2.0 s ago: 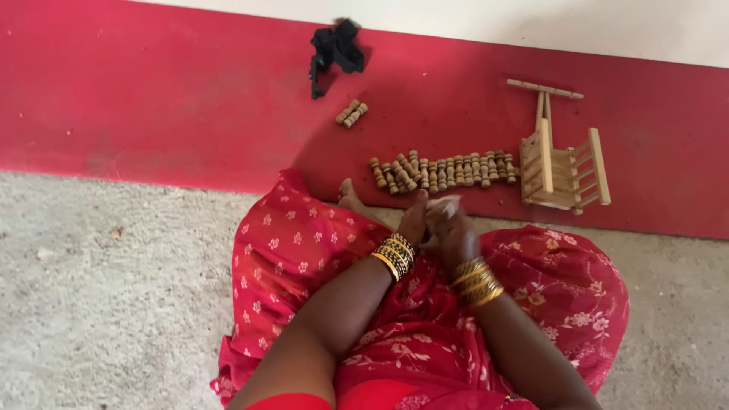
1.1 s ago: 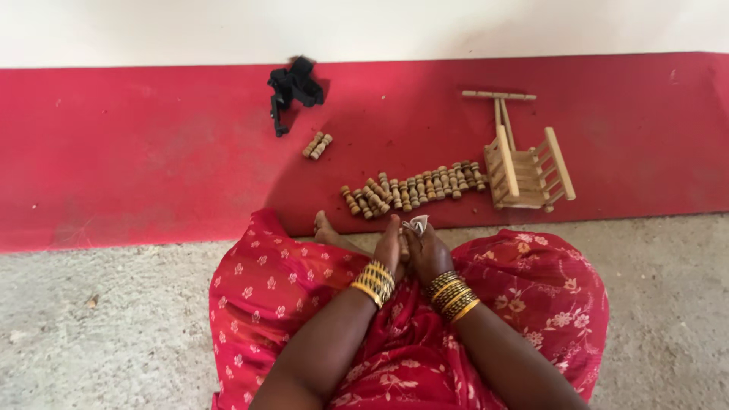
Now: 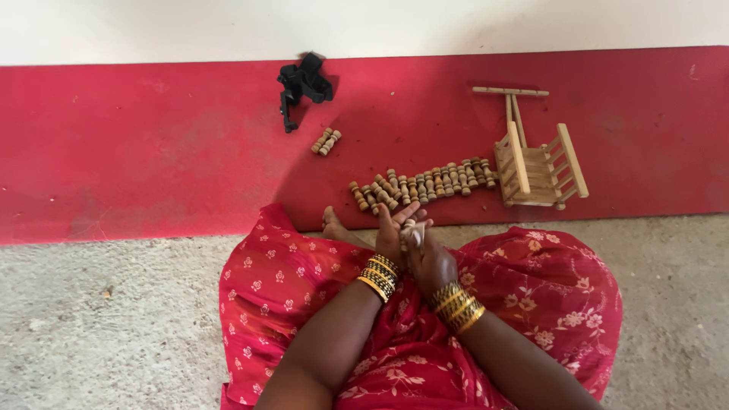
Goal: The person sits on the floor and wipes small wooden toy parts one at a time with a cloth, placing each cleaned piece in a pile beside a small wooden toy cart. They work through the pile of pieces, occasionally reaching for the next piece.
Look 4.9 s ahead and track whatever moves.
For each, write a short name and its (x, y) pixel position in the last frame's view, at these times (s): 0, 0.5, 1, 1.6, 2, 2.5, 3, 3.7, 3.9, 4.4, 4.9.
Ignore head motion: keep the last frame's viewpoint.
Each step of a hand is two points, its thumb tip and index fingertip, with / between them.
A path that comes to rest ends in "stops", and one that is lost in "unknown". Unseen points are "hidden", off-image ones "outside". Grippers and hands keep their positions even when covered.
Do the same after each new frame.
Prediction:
small whitish cloth: (417, 235) (452, 208) (443, 215) (430, 224) (425, 222) (425, 222) (424, 216) (424, 213) (426, 210) (437, 207) (443, 208)
turned wooden spindle: (407, 231) (403, 239) (382, 220) (358, 198) hidden hidden hidden hidden hidden hidden hidden
turned wooden spindle: (321, 140) (321, 140) (321, 140) (321, 140) (321, 140) (323, 144) (325, 165) (411, 237) (410, 234) (376, 185) (400, 189)
left hand: (377, 205)/(419, 204) (401, 216)/(405, 208) (365, 184)/(381, 192) (364, 192)/(366, 184) (322, 156)/(301, 146) (337, 166)/(320, 152) (329, 169)/(323, 172) (399, 219)/(409, 230) (399, 224)/(409, 233) (366, 190)/(366, 191) (406, 197)/(389, 178)
right hand: (411, 233)/(417, 230) (446, 205)/(438, 207) (430, 213)/(434, 213) (421, 227)/(424, 227) (415, 226)/(417, 226) (418, 224)/(416, 226) (417, 217)/(415, 220) (417, 217)/(419, 218) (418, 216)/(420, 221) (430, 208)/(439, 209) (435, 207)/(442, 209)

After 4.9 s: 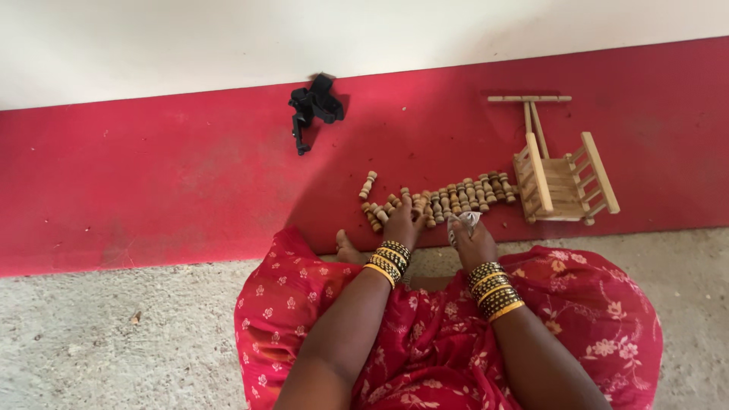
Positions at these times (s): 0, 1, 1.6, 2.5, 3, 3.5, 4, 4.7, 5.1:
small whitish cloth: (465, 221) (469, 212) (446, 222) (465, 214) (468, 219) (466, 218) (460, 223) (485, 201) hidden
turned wooden spindle: (368, 184) (406, 191) (433, 234) (441, 234) (387, 206) (412, 204) stops
left hand: (425, 211)/(407, 192) (402, 194)/(397, 201) (428, 234)/(437, 241) (437, 241)/(436, 234) (391, 205)/(392, 205) (413, 215)/(408, 205) (422, 251)/(407, 242) (428, 287)/(419, 289) (390, 217)/(368, 204)
right hand: (456, 221)/(464, 222) (459, 215)/(456, 213) (444, 227)/(447, 219) (458, 221)/(460, 221) (460, 218)/(464, 218) (458, 219)/(464, 217) (449, 222)/(453, 219) (462, 199)/(465, 197) (496, 193)/(506, 174)

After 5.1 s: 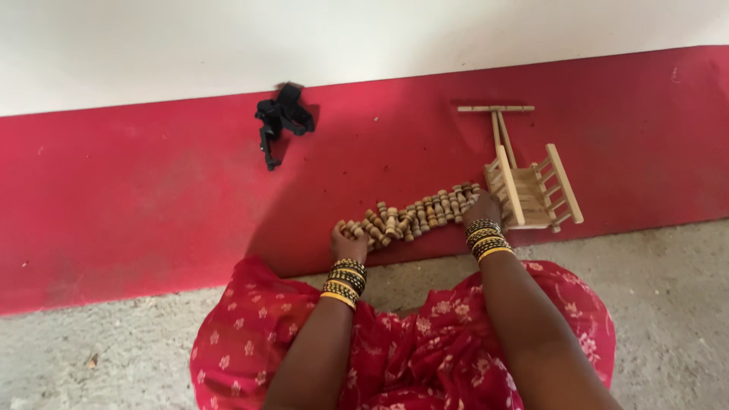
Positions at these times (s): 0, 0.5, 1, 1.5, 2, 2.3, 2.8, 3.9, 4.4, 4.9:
small whitish cloth: hidden hidden hidden (458, 193) (469, 187) (477, 183) (466, 189) (393, 168) (376, 194) (386, 200)
turned wooden spindle: (391, 221) (391, 223) (381, 198) (379, 191) (379, 191) (377, 188) (374, 174) hidden (366, 182) (385, 184)
bunch of wooden spindles: (410, 216) (402, 219) (387, 197) (386, 190) stops
left hand: (367, 230)/(343, 218) (378, 256)/(343, 215) (367, 223)/(332, 190) (343, 223)/(312, 190) (356, 215)/(330, 190) (375, 203)/(367, 180) (373, 176)/(368, 186) (369, 183)/(381, 196) (368, 177)/(377, 187) (376, 191)/(388, 200)
right hand: (469, 204)/(477, 185) (449, 226)/(461, 189) (422, 209)/(430, 174) (459, 195)/(460, 200) (486, 186)/(496, 185) (477, 188)/(493, 172) (454, 187)/(457, 183) (390, 174)/(392, 176) (379, 185)/(379, 188) (393, 190)/(390, 194)

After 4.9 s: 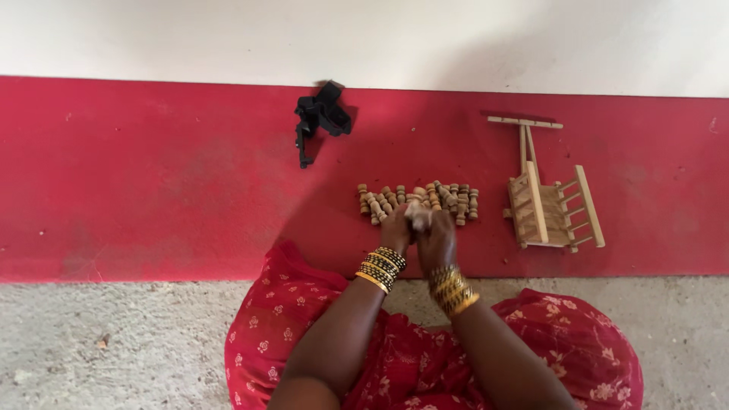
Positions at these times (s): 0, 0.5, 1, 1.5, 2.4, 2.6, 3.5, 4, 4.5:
small whitish cloth: (418, 214) (462, 201) (421, 218) (419, 221) (431, 212) (447, 204) (428, 228) (497, 223) (561, 215)
turned wooden spindle: (419, 198) (420, 213) (420, 211) (419, 208) (433, 214) (436, 215) (425, 213) (427, 229) (491, 233)
left hand: (406, 202)/(416, 213) (419, 212)/(427, 220) (415, 218)/(416, 212) (405, 210)/(417, 219) (415, 217)/(424, 228) (420, 218)/(429, 226) (412, 221)/(422, 229) (418, 231)/(425, 234) (479, 240)/(466, 229)
right hand: (427, 205)/(423, 208) (446, 203)/(448, 200) (422, 219)/(422, 210) (422, 216)/(424, 209) (436, 216)/(438, 213) (444, 208)/(447, 215) (431, 220)/(430, 218) (487, 224)/(488, 222) (553, 209)/(551, 202)

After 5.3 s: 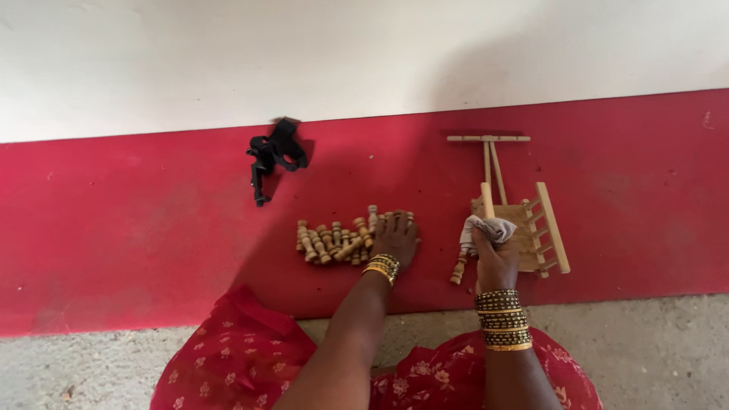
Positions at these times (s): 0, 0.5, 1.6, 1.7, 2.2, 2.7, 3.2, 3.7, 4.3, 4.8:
small whitish cloth: (487, 230) (469, 237) (365, 251) (371, 244) (377, 238) (391, 253) (390, 239) (413, 228) (386, 254) (402, 255)
turned wooden spindle: hidden hidden (347, 241) (354, 237) (363, 241) (372, 244) (372, 247) (372, 251) (371, 266) (370, 279)
bunch of wooden spindles: (354, 238) (334, 240) (327, 245) stops
left hand: (418, 239)/(413, 221) (367, 224)/(351, 211) (351, 233)/(374, 236) (359, 231)/(382, 244) (366, 229)/(382, 248) (375, 237)/(388, 253) (368, 246)/(390, 256) (388, 242)/(393, 253) (361, 237)/(390, 242) (366, 243)/(393, 258)
right hand: (479, 228)/(476, 223) (462, 236)/(460, 232) (369, 243)/(370, 248) (375, 240)/(374, 251) (385, 243)/(387, 254) (395, 247)/(397, 252) (396, 244)/(398, 249) (404, 232)/(406, 227) (390, 252)/(385, 260) (394, 269)/(400, 265)

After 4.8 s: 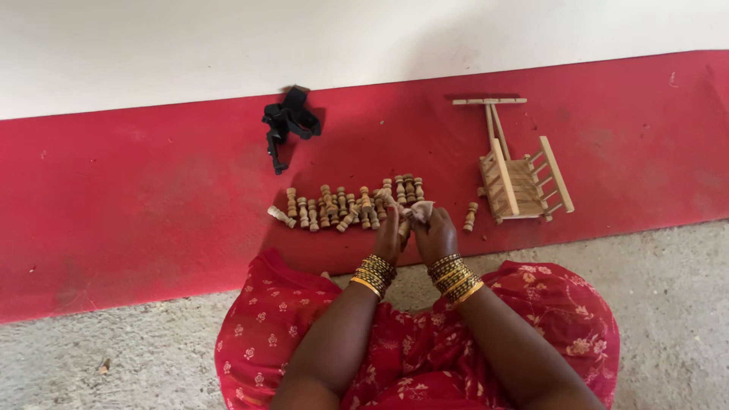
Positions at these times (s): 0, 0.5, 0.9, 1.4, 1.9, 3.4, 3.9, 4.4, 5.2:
small whitish cloth: (419, 211) (513, 207) (500, 200) (493, 203) (419, 215) (438, 228) (434, 231) (505, 206) (473, 220)
turned wooden spindle: (404, 227) (435, 226) (449, 225) (469, 224) (488, 223) (488, 223) (488, 223) (488, 223) hidden
turned wooden spindle: hidden (406, 190) (406, 190) (423, 198) (405, 218) (425, 226) (441, 230) (453, 233) hidden
left hand: (385, 202)/(409, 216) (443, 233)/(425, 216) (439, 211)/(438, 185) (436, 214)/(415, 180) (397, 214)/(402, 207) (446, 257)/(417, 203) (446, 260)/(414, 203) (458, 253)/(445, 216) (417, 210)/(411, 184)
right hand: (413, 224)/(417, 221) (502, 202)/(501, 201) (492, 200)/(487, 199) (485, 203)/(480, 200) (414, 220)/(415, 212) (433, 236)/(430, 235) (437, 236)/(436, 239) (497, 207)/(498, 204) (467, 224)/(470, 223)

